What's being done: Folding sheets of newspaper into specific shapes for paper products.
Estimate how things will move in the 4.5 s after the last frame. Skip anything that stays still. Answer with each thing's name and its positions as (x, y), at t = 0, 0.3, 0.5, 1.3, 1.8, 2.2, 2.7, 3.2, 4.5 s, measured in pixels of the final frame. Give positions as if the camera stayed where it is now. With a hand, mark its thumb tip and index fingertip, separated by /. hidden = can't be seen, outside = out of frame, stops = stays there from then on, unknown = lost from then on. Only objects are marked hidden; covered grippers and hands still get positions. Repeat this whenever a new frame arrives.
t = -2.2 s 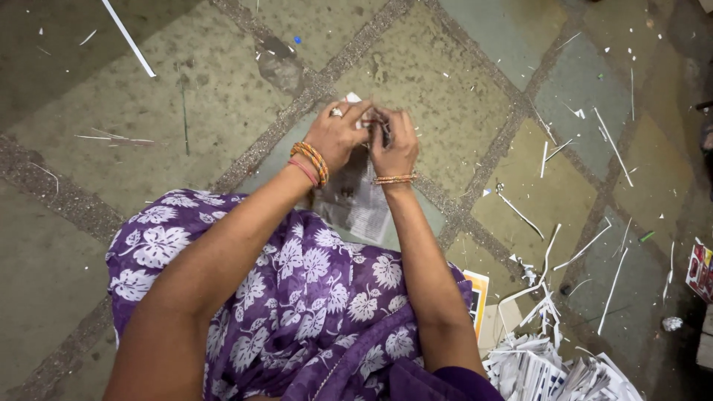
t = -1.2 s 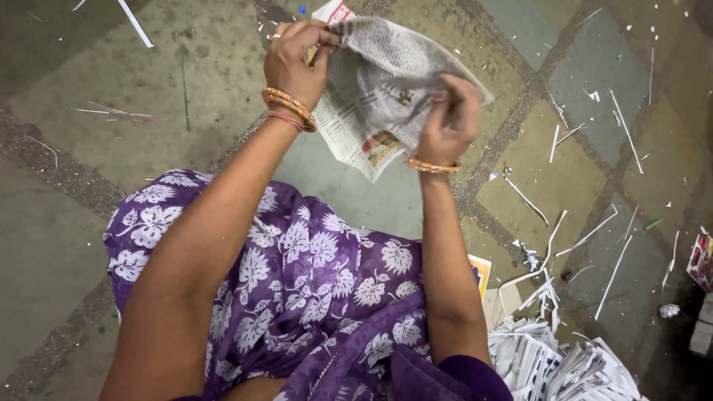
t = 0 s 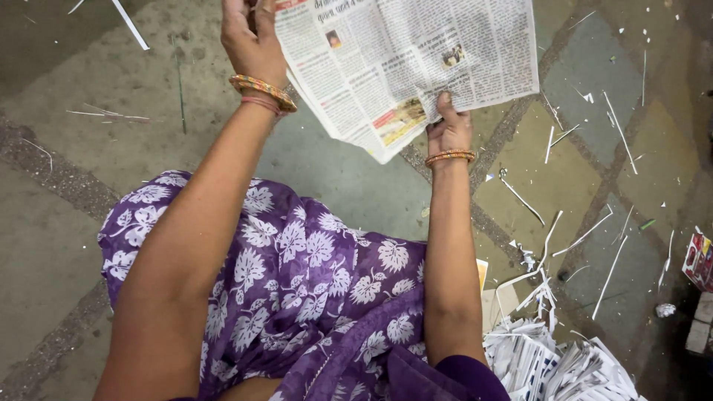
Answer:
newspaper sheet with black text and small photos: (401, 56) (389, 52) (386, 53) (380, 55) (384, 57) (366, 65) (377, 73) stops
left hand: outside outside/(229, 1) outside outside (261, 1)/outside (292, 11)/outside (311, 46)/(292, 23) (298, 32)/(295, 29) (317, 59)/(311, 63)
right hand: (442, 95)/(449, 85) (433, 97)/(442, 84) (429, 99)/(437, 87) (423, 97)/(430, 91) (420, 99)/(428, 91) (405, 112)/(408, 98) (422, 104)/(428, 95) (429, 102)/(435, 95) (444, 95)/(448, 96)

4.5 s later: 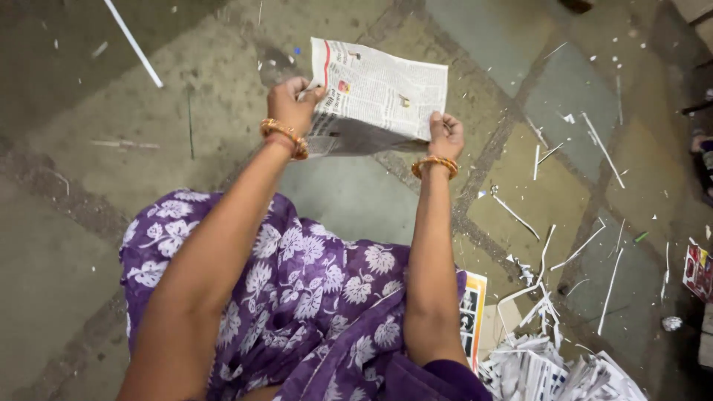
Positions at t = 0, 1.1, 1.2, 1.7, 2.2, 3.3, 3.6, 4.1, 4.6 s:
newspaper sheet with black text and small photos: (377, 98) (333, 273) (323, 276) (334, 217) (408, 212) (439, 325) (436, 332) (442, 330) (458, 324)
newspaper classifieds sheet with red banner and yellow ads: hidden hidden hidden (298, 320) (354, 265) (339, 263) (345, 265) (337, 268) (332, 265)
left hand: (322, 90)/(317, 93) (257, 340)/(253, 352) (250, 348)/(249, 357) (242, 345)/(244, 344) (296, 311)/(246, 247) (279, 259)/(275, 251) (283, 260)/(278, 252) (272, 265)/(266, 256) (262, 273)/(258, 263)
right hand: (436, 115)/(440, 116) (369, 195)/(372, 190) (350, 200)/(354, 194) (392, 177)/(392, 176) (419, 193)/(417, 193) (485, 297)/(485, 300) (484, 296)/(495, 300) (364, 309)/(392, 250) (322, 275)/(349, 225)

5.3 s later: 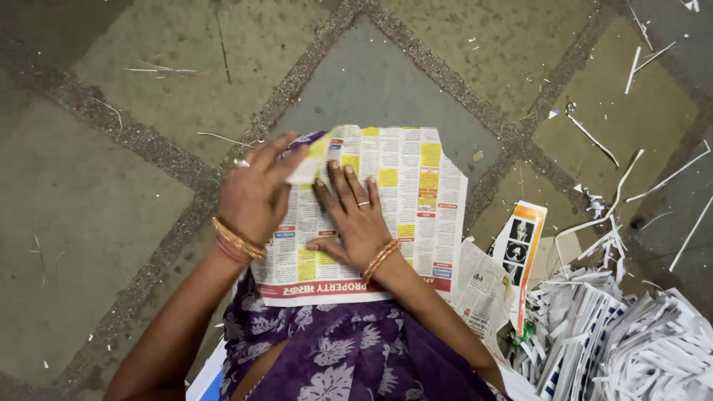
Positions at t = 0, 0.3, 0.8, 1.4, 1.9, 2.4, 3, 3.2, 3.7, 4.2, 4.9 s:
newspaper classifieds sheet with red banner and yellow ads: (359, 217) (362, 221) (359, 224) (370, 223) (374, 218) (379, 217) (374, 215) (371, 215) stops
left hand: (284, 176)/(305, 148) (310, 219)/(322, 188) (288, 206)/(304, 188) (308, 224)/(322, 210) (288, 228)/(284, 225) (280, 221)/(276, 209) (286, 229)/(280, 225) (287, 224)/(280, 209) (279, 227)/(273, 214) (277, 206)/(273, 179) (298, 211)/(299, 209)
right hand: (308, 246)/(324, 182) (315, 235)/(333, 176) (346, 203)/(344, 157) (338, 156)/(349, 169) (355, 146)/(359, 151) (376, 138)/(381, 142) (361, 142)/(373, 121) (354, 147)/(363, 121) (350, 144)/(358, 121) (348, 144)/(346, 136) (334, 155)/(322, 156)

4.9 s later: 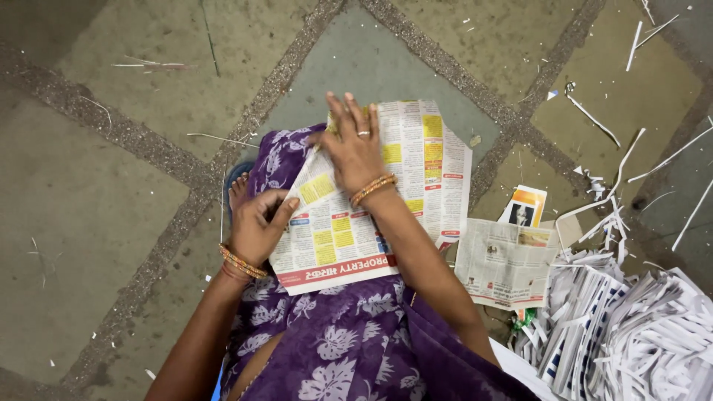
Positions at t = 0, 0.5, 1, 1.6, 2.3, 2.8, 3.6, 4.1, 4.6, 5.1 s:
newspaper classifieds sheet with red banner and yellow ads: (365, 203) (374, 205) (363, 214) (359, 216) (367, 212) (366, 206) (372, 201) (354, 211) (347, 210) (347, 209)
left hand: (294, 202)/(295, 199) (283, 215)/(285, 213) (270, 215)/(272, 218) (339, 142)/(338, 125) (345, 134)/(336, 130) (367, 154)/(374, 140) (382, 180)/(387, 148) (369, 170)/(375, 143) (352, 139)/(376, 104) (316, 173)/(309, 114)
right hand: (329, 143)/(317, 145) (338, 134)/(344, 128) (341, 125)/(342, 122) (350, 126)/(348, 115) (431, 151)/(437, 142) (431, 147)/(432, 140) (437, 153)/(445, 142) (386, 190)/(382, 179) (389, 200)/(381, 194) (390, 196)/(388, 188)

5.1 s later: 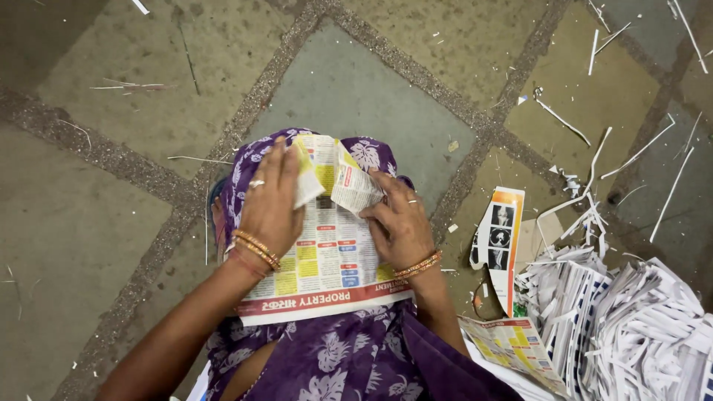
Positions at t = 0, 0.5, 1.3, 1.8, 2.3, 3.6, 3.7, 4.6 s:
newspaper classifieds sheet with red banner and yellow ads: (329, 234) (332, 243) (339, 225) (338, 218) (338, 218) (322, 229) (322, 229) (319, 220)
left hand: (297, 199)/(288, 143) (304, 232)/(322, 198) (305, 223)/(327, 193) (302, 228)/(324, 199) (333, 229)/(315, 176) (313, 136)/(302, 139) (307, 134)/(301, 136) (288, 123)/(279, 132)
right hand: (370, 219)/(367, 212) (371, 217)/(370, 213) (359, 178)/(363, 151) (342, 135)/(347, 104) (380, 131)/(418, 85) (379, 189)/(375, 175) (388, 191)/(383, 180) (400, 186)/(392, 169)

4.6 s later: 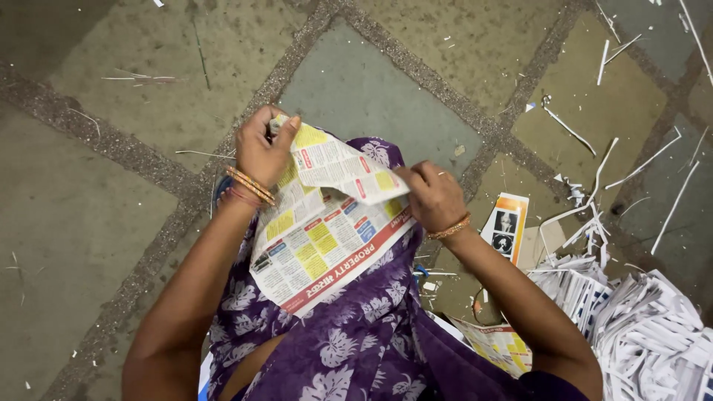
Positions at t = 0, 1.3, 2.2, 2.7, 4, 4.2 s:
newspaper classifieds sheet with red banner and yellow ads: (325, 217) (336, 235) (335, 168) (326, 177) stops
left hand: (297, 119)/(287, 128) (348, 167)/(332, 158) (361, 290)/(358, 284) (332, 264)/(338, 246) (273, 220)/(288, 208) (269, 217)/(280, 207)
right hand: (408, 185)/(400, 167) (369, 191)/(373, 189) (410, 198)/(405, 190) (368, 227)/(349, 212) (396, 202)/(378, 194) (407, 195)/(390, 190)

